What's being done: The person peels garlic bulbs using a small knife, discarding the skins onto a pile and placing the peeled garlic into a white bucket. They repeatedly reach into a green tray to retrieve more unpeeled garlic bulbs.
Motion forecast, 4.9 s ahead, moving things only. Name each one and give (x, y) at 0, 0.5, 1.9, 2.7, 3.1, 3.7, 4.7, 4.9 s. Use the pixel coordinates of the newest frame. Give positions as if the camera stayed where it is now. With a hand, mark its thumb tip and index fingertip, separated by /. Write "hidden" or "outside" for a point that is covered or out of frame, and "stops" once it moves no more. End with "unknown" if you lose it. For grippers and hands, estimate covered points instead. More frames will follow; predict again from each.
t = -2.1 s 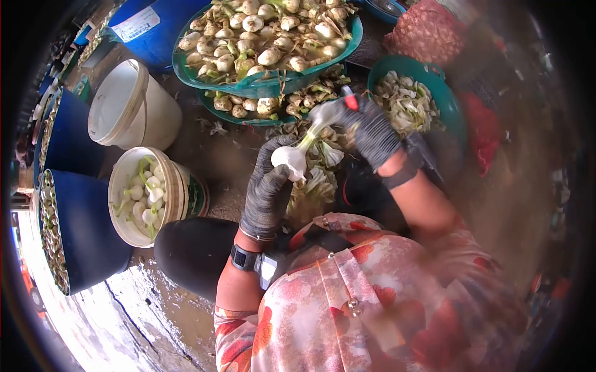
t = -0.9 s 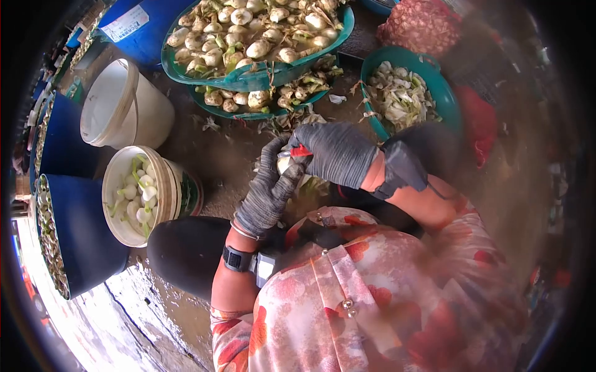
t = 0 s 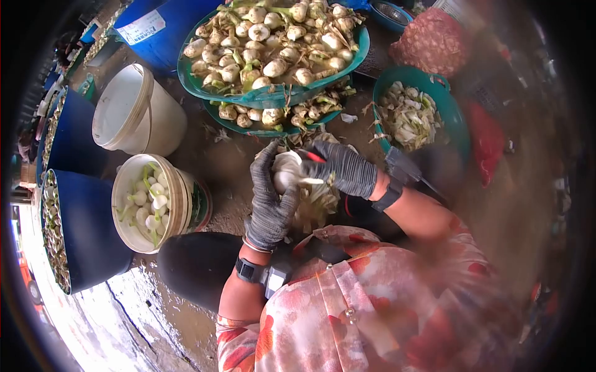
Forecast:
small red-handled knife: (314, 157) (315, 153) (323, 151) (328, 163) (365, 106) (316, 170) (321, 179) (334, 139)
garlic bulb with stem: (286, 177) (197, 177) (145, 203) stops
garlic bulb with stem: (304, 76) (304, 76) (289, 155) (286, 163) (291, 171) (299, 184) (252, 170) (266, 179)
left hand: (297, 183)/(275, 146) (175, 178)/(194, 146) (297, 167)/(282, 148) (296, 180)/(279, 156) (297, 194)/(286, 156) (316, 198)/(303, 161) (246, 173)/(254, 153) (254, 166)/(264, 162)
right hand: (300, 167)/(309, 159) (310, 167)/(307, 164) (308, 156)/(311, 143) (309, 168)/(311, 151) (353, 107)/(358, 105) (316, 180)/(317, 167) (321, 186)/(323, 184) (315, 150)/(320, 146)

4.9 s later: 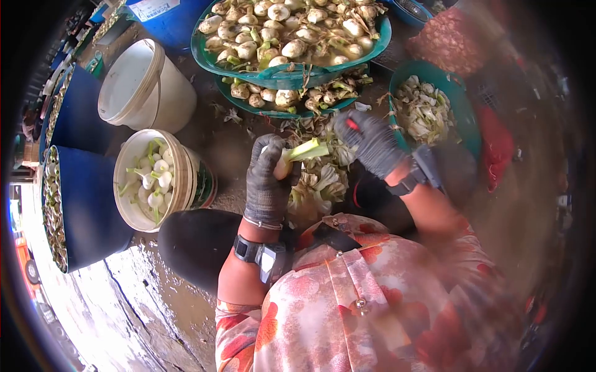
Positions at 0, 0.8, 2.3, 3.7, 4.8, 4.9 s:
small red-handled knife: (352, 124) (336, 128) (338, 134) (298, 36) (360, 98) (369, 92)
garlic bulb with stem: (277, 161) (305, 146) (302, 165) hidden hidden hidden
large garlic bulb with stem: (294, 47) (294, 47) (294, 47) (290, 42) (313, 130) (304, 132)
left hand: (269, 144)/(278, 141) (319, 153)/(307, 135) (306, 174)/(299, 138) (224, 117)/(237, 105) (314, 143)/(302, 113) (299, 143)/(296, 115)
right hand: (332, 134)/(336, 130) (321, 136)/(321, 127) (325, 146)/(333, 147) (280, 50)/(301, 40) (348, 101)/(353, 99) (356, 94)/(363, 94)

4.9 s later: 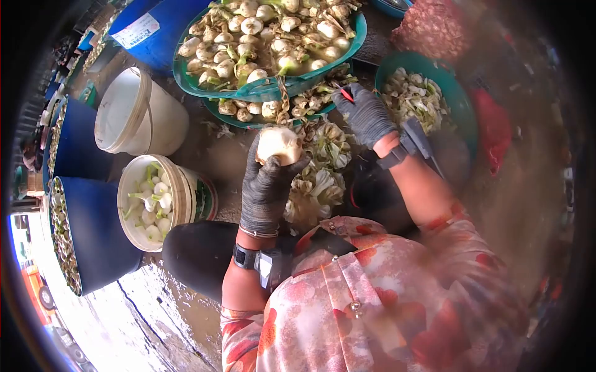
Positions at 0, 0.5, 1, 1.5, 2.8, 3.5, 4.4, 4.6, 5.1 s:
small red-handled knife: (346, 94) (301, 146) (335, 105) (309, 164) (307, 139) (310, 130) (274, 72) (287, 39) (297, 74)
large garlic bulb with stem: (278, 146) (278, 150) (293, 166) (280, 173) (278, 154) (239, 158) hidden hidden hidden
garlic bulb with thick green stem: (289, 64) (289, 64) (289, 64) (289, 64) (289, 64) (289, 64) (282, 61) (280, 60) (298, 122)
left hand: (273, 159)/(271, 130) (288, 158)/(271, 135) (286, 179)/(285, 139) (289, 189)/(279, 144) (294, 172)/(270, 136) (242, 149)/(235, 143) (155, 117)/(166, 103) (223, 125)/(235, 113) (293, 130)/(290, 111)
right hand: (332, 98)/(340, 97) (299, 150)/(294, 135) (323, 109)/(332, 107) (313, 168)/(296, 151) (292, 146)/(301, 139) (299, 154)/(302, 124) (287, 74)/(277, 69) (272, 52)/(278, 47) (312, 107)/(314, 103)

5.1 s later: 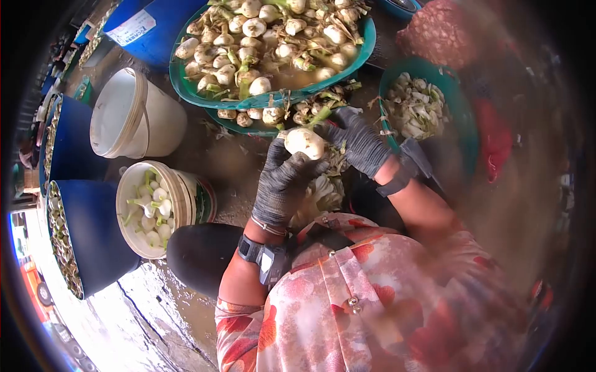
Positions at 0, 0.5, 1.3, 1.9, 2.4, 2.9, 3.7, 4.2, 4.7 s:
small red-handled knife: (304, 90) (318, 149) (332, 148) (330, 119) (315, 165) (319, 175) (325, 169) (332, 151) (339, 132)
garlic bulb with thick green stem: (304, 143) (294, 155) (292, 167) (294, 156) (296, 170) (304, 187) (308, 189) (290, 187) (270, 203)
left hand: (299, 155)/(295, 131) (301, 162)/(285, 141) (280, 176)/(281, 152) (295, 167)/(282, 143) (298, 183)/(298, 155) (305, 192)/(311, 176) (319, 201)/(303, 161) (301, 197)/(290, 161) (261, 184)/(269, 172)
right hand: (318, 127)/(319, 120) (311, 156)/(315, 145) (320, 154)/(314, 140) (321, 125)/(328, 117) (315, 171)/(310, 154) (319, 182)/(322, 170) (315, 179)/(317, 168) (315, 189)/(311, 184) (322, 149)/(330, 153)

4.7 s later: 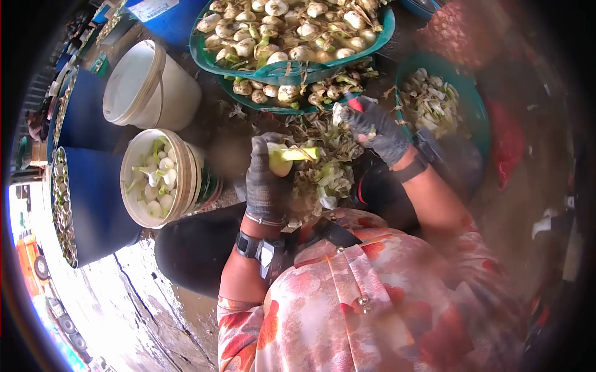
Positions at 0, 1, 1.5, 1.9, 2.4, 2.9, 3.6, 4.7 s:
small red-handled knife: (354, 103) (331, 130) (334, 144) (344, 120) (325, 118) (331, 4) (336, 65) (371, 78)
garlic bulb with thick green stem: (278, 159) (312, 160) (296, 154) (288, 150) (300, 152) (189, 121) (161, 184) (161, 184)
garlic bulb with stem: (307, 31) (307, 31) (307, 31) (307, 31) (307, 31) (318, 12) (310, 65) (301, 123)
left hand: (270, 145)/(280, 137) (336, 183)/(316, 134) (315, 165)/(302, 135) (285, 154)/(296, 134) (316, 146)/(310, 123) (161, 111)/(177, 99) (302, 75)/(271, 44) (293, 120)/(313, 92)
right hand: (336, 117)/(344, 124) (328, 138)/(332, 131) (319, 155)/(328, 146) (331, 134)/(333, 132) (308, 133)/(309, 110) (313, 7)/(330, 10) (326, 71)/(302, 35) (361, 69)/(364, 58)

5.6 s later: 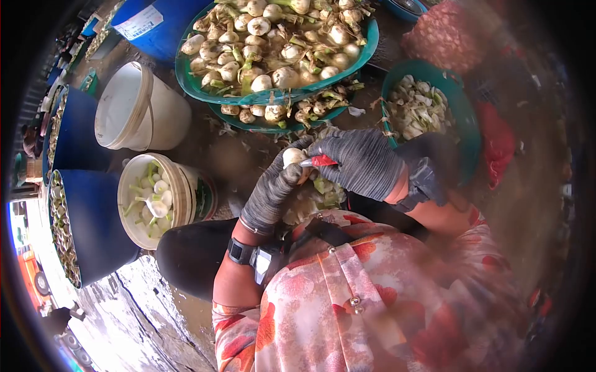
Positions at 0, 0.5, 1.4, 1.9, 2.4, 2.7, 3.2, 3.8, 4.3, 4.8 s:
small red-handled knife: (319, 161) (327, 145) (324, 171) (365, 139) (371, 136) (321, 174) (371, 113) (320, 179) (318, 176) (317, 162)
garlic bulb with stem: (294, 159) (305, 166) (292, 170) (294, 159) (300, 172) (296, 171) (299, 179) (310, 190) (301, 180) (298, 173)
left hand: (295, 165)/(309, 151) (315, 184)/(310, 138) (281, 154)/(295, 153) (277, 160)/(297, 143) (303, 190)/(294, 149) (305, 186)/(290, 159) (302, 199)/(301, 161) (325, 206)/(311, 161) (310, 188)/(302, 159) (311, 180)/(301, 150)
right hand: (319, 165)/(320, 152) (319, 157)/(326, 146) (332, 177)/(329, 169) (358, 148)/(351, 134) (350, 144)/(348, 132) (315, 182)/(316, 167) (355, 120)/(359, 120) (318, 186)/(314, 169) (320, 182)/(317, 168) (312, 167)/(315, 154)

